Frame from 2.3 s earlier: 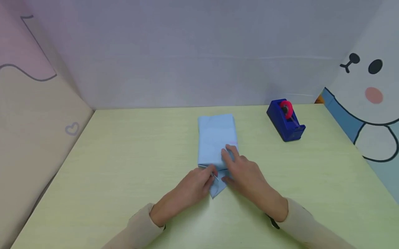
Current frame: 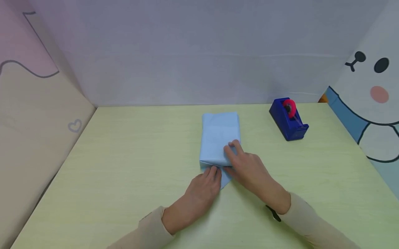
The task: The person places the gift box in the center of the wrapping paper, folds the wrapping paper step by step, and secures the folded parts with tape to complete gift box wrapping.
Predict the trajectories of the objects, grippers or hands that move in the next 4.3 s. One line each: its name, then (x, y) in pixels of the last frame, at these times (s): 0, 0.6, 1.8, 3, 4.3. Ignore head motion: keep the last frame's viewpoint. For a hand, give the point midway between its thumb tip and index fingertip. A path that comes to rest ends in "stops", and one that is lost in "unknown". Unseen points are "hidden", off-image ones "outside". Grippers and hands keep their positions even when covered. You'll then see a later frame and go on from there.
left hand: (215, 178) (223, 192) (228, 195) (211, 156) (218, 154)

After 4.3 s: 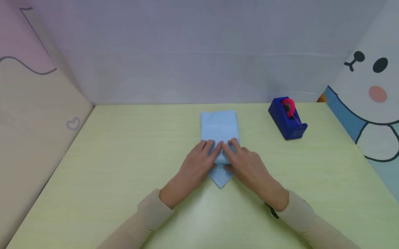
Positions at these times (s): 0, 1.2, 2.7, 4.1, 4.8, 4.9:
left hand: (217, 153) (211, 180) (211, 185) (216, 169) (215, 178) (215, 177)

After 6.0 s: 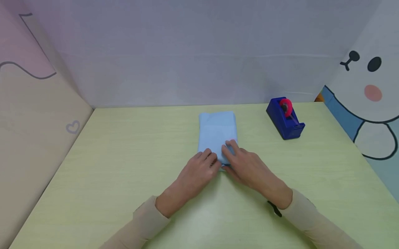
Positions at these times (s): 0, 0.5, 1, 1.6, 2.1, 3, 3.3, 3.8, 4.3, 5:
left hand: (214, 164) (210, 152) (211, 151) (212, 152) (215, 154) stops

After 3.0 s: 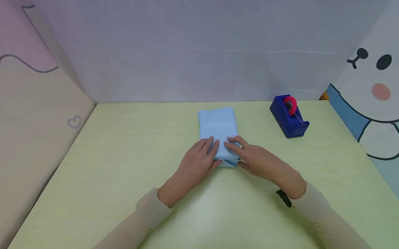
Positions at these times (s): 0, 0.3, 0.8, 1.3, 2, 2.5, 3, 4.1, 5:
right hand: (231, 155) (230, 155) (227, 154) (226, 155) (227, 155) (228, 154) (227, 154) (246, 139) (271, 130)

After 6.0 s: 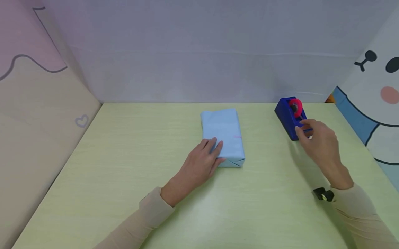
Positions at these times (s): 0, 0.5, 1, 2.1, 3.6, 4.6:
piece of clear tape: hidden (306, 122) (304, 121) (306, 122) (309, 130) (306, 132)
right hand: (299, 126) (307, 124) (307, 123) (308, 125) (307, 130) (305, 132)

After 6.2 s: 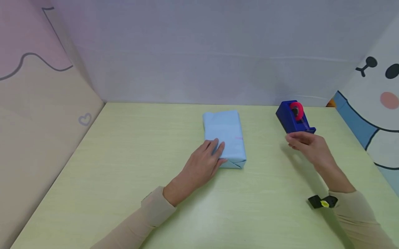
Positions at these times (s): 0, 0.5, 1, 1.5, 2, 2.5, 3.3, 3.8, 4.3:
piece of clear tape: (286, 136) (279, 139) (271, 142) (266, 143) (259, 143) (256, 146) (243, 154) (230, 160) (226, 161)
right hand: (286, 137) (281, 139) (274, 142) (269, 143) (263, 144) (260, 146) (246, 154) (233, 162) (228, 164)

